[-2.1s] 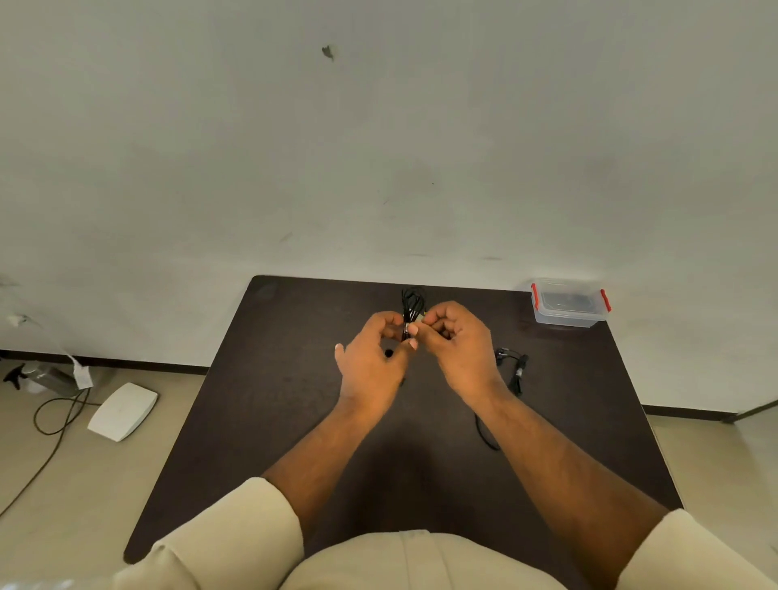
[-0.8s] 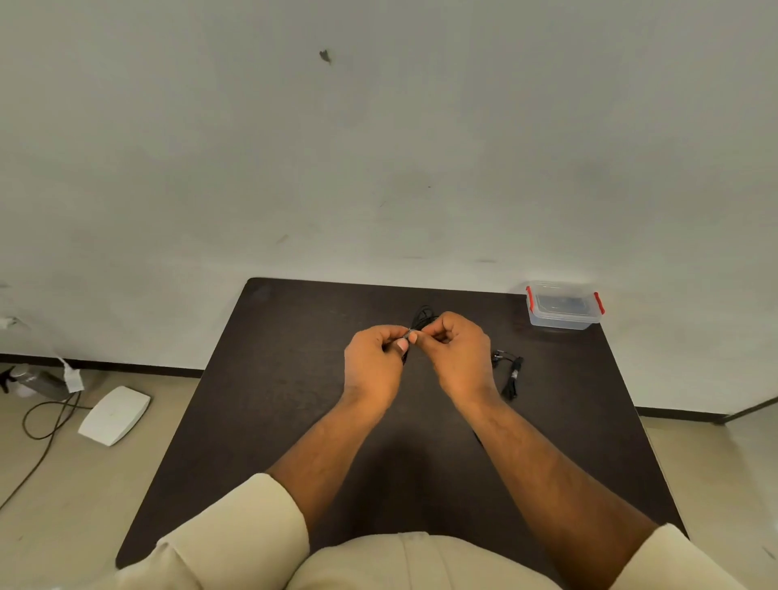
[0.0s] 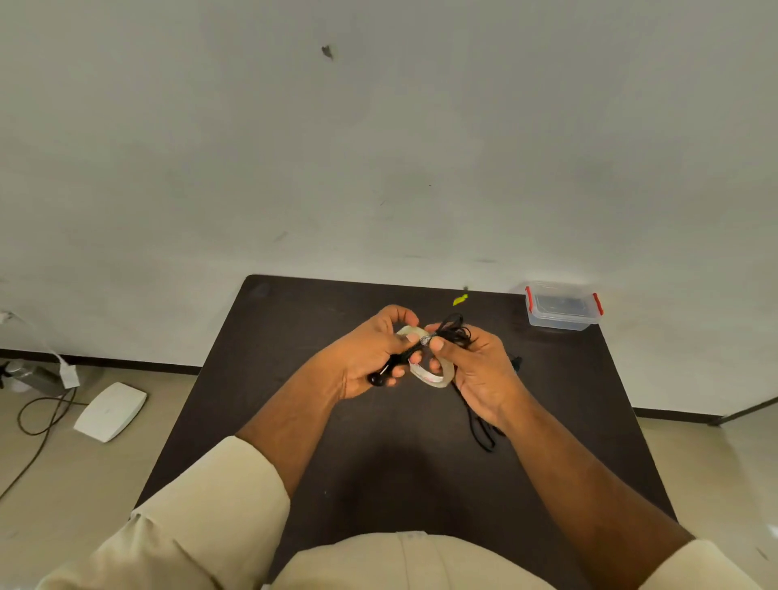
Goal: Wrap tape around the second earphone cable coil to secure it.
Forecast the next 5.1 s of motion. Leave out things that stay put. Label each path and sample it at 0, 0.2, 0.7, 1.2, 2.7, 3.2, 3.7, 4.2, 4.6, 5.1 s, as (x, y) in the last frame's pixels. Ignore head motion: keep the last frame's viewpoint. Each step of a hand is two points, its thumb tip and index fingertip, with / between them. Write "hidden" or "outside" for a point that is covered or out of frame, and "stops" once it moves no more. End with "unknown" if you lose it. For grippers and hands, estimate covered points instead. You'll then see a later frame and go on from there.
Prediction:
coiled black earphones: (425, 342) (436, 334) (438, 326) (428, 333) (430, 361) (417, 338) (409, 345) (414, 366) (410, 367) (386, 360)
roll of tape: (427, 358) (437, 355) (428, 364) (430, 347) (424, 394) (420, 378) (418, 386) (442, 396) (443, 380) (421, 356)
black scissors: (479, 425) (479, 425) (479, 425) (479, 425) (479, 425) (479, 425) (479, 425) (479, 425) (509, 366) (532, 348)
left hand: (415, 337)/(420, 326) (435, 341)/(432, 323) (413, 319)/(427, 318) (426, 326)/(418, 318) (427, 369)/(423, 368) (410, 341)/(409, 353) (399, 347)/(405, 356) (413, 366)/(422, 375) (406, 364)/(419, 370) (387, 355)/(394, 355)
right hand: (432, 342)/(424, 330) (432, 335)/(428, 335) (426, 338)/(422, 335) (434, 334)/(456, 314) (423, 366)/(409, 368) (419, 371)/(419, 359) (432, 368)/(424, 377) (467, 395)/(473, 405) (479, 418)/(489, 413) (459, 390)/(458, 398)

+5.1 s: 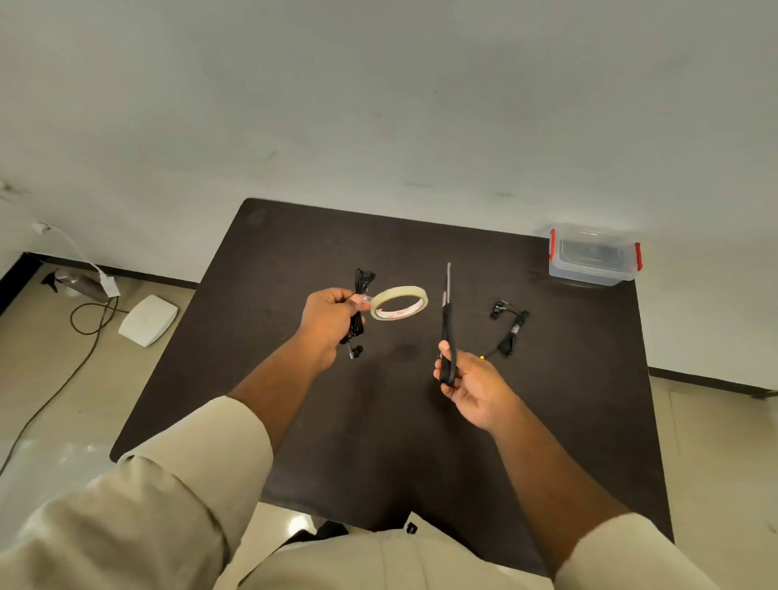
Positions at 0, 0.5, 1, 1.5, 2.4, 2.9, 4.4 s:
coiled black earphones: (359, 304) (337, 287) (333, 286) (345, 294) (351, 300) (348, 293) (416, 322)
roll of tape: (399, 303) (380, 282) (376, 281) (382, 306) (376, 288) (374, 299) (358, 328)
black scissors: (447, 331) (303, 351) (313, 345) (329, 334) (334, 340) (335, 336) (432, 370)
left hand: (361, 299)/(368, 300) (335, 287)/(346, 283) (334, 275)/(343, 276) (344, 282)/(349, 277) (347, 294)/(357, 298) (343, 289)/(354, 291) (414, 310)/(428, 320)
right hand: (439, 344)/(437, 352) (377, 354)/(369, 385) (363, 342)/(358, 370) (350, 340)/(346, 362) (342, 344)/(338, 370) (339, 349)/(339, 370) (449, 371)/(462, 393)

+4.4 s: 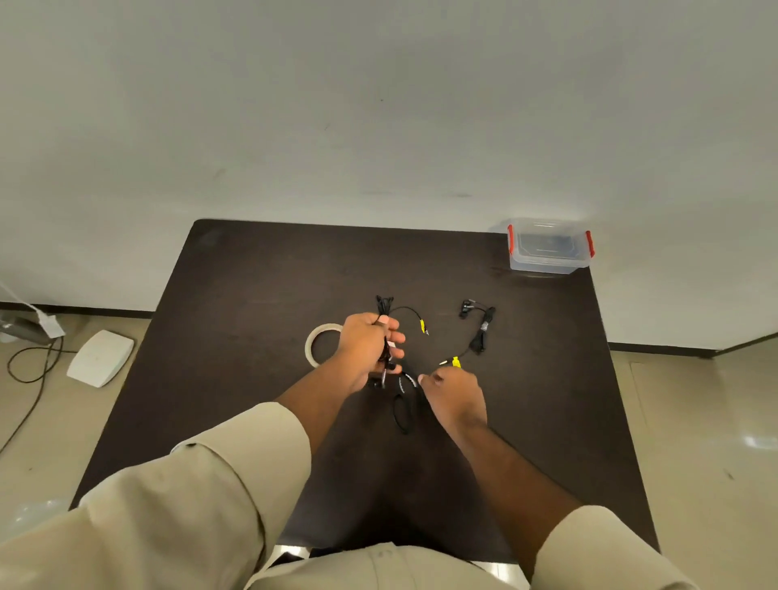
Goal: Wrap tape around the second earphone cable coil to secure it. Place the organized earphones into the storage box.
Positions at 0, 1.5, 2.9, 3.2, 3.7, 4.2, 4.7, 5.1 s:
coiled black earphones: (385, 333) (437, 338) stops
black scissors: (406, 383) (378, 366) (417, 378) stops
clear plastic box with red latches: (548, 251) (548, 251) (548, 251) (547, 247) (484, 398) (461, 421) stops
clear plastic lid: (550, 240) (550, 240) (550, 240) (549, 238) (486, 393) (461, 419) (462, 419) (503, 403)
left hand: (382, 321)/(397, 329) (312, 370)/(317, 362) (507, 249)/(483, 234) (513, 244)/(511, 248) (442, 411)/(444, 403) (409, 431)/(404, 417) (416, 419)/(418, 407) (452, 409)/(446, 393)
right hand: (424, 377)/(438, 398) (384, 385)/(399, 365) (562, 253)/(574, 239) (571, 246)/(584, 235) (527, 383)/(530, 376) (514, 419)/(513, 415) (507, 418)/(502, 414) (572, 390)/(559, 398)

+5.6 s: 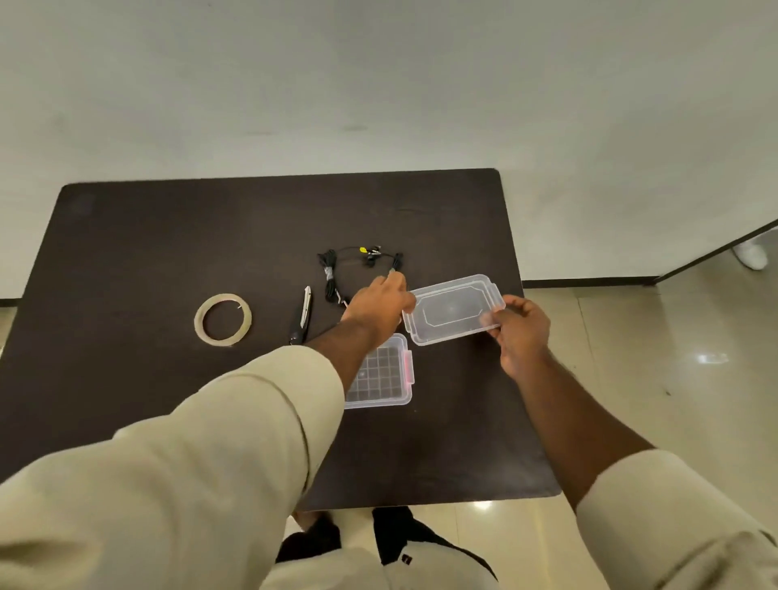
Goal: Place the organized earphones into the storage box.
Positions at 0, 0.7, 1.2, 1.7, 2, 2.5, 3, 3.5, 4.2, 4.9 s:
coiled black earphones: (329, 276) (336, 271) (333, 269) (317, 335) (325, 352) (350, 361) (341, 376) (338, 385) (338, 385) hidden
coiled black earphones: (396, 264) (396, 264) (389, 263) (387, 319) (372, 348) (371, 363) (363, 365) (366, 379) (366, 379) hidden
clear plastic lid: (453, 309) (455, 315) (455, 315) (455, 315) (455, 315) (455, 315) (455, 315) (455, 315) (431, 280) (357, 365)
left hand: (394, 311)/(410, 306) (340, 270)/(335, 271) (336, 269)/(329, 275) (325, 334)/(320, 340) (327, 360)/(325, 358) (330, 367)/(339, 366) (337, 375)/(347, 372) (323, 358)/(325, 357) (295, 356)/(300, 346) (311, 361)/(313, 352)
right hand: (481, 320)/(496, 303) (412, 272)/(413, 283) (386, 261)/(392, 268) (379, 312)/(394, 332) (372, 351)/(380, 362) (379, 356)/(384, 360) (372, 355)/(371, 359) (422, 341)/(415, 339) (431, 313)/(431, 312) (411, 374)/(400, 378)

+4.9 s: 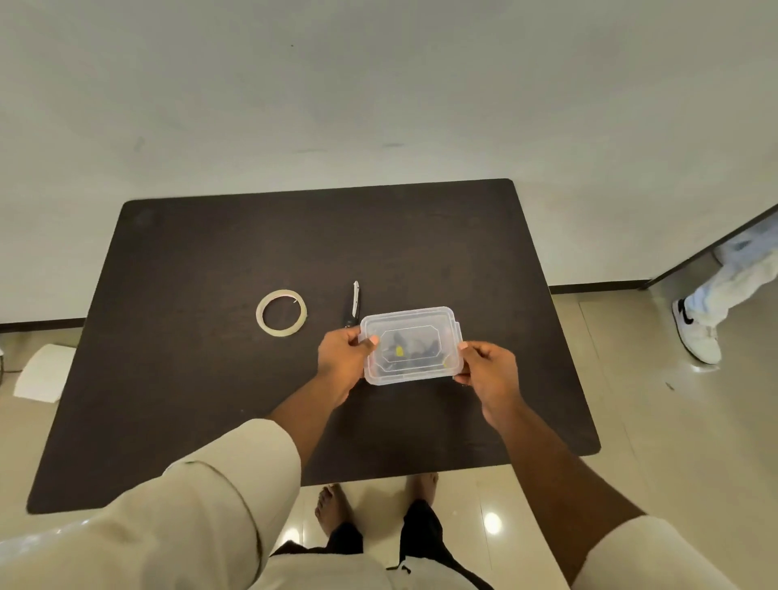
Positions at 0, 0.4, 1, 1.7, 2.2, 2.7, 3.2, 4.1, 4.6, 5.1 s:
roll of tape: (281, 313) (281, 313) (281, 313) (281, 313) (281, 313) (281, 313) (281, 312) (282, 310) (285, 316) (343, 247)
black scissors: (353, 316) (353, 316) (353, 316) (353, 316) (353, 316) (353, 316) (352, 306) (350, 289) (307, 308) (398, 215)
clear plastic box with red latches: (411, 352) (411, 352) (412, 353) (412, 351) (411, 353) (446, 268) (482, 197) stops
clear plastic lid: (411, 343) (411, 346) (411, 350) (412, 348) (411, 349) (446, 265) (483, 192) stops
left hand: (373, 338)/(372, 333) (376, 342)/(372, 336) (376, 342)/(365, 341) (376, 341)/(364, 349) (366, 349)/(366, 354) (402, 274)/(411, 261) (452, 206)/(455, 196) (313, 317)/(309, 295) (284, 330)/(285, 323) (350, 253)/(352, 252)
right hand: (464, 344)/(456, 347) (466, 345)/(464, 363) (460, 353)/(457, 348) (457, 333)/(456, 351) (451, 352)/(443, 346) (494, 264)/(488, 255) (521, 194)/(517, 185) (355, 303)/(367, 314) (337, 336)/(349, 326) (409, 253)/(417, 251)

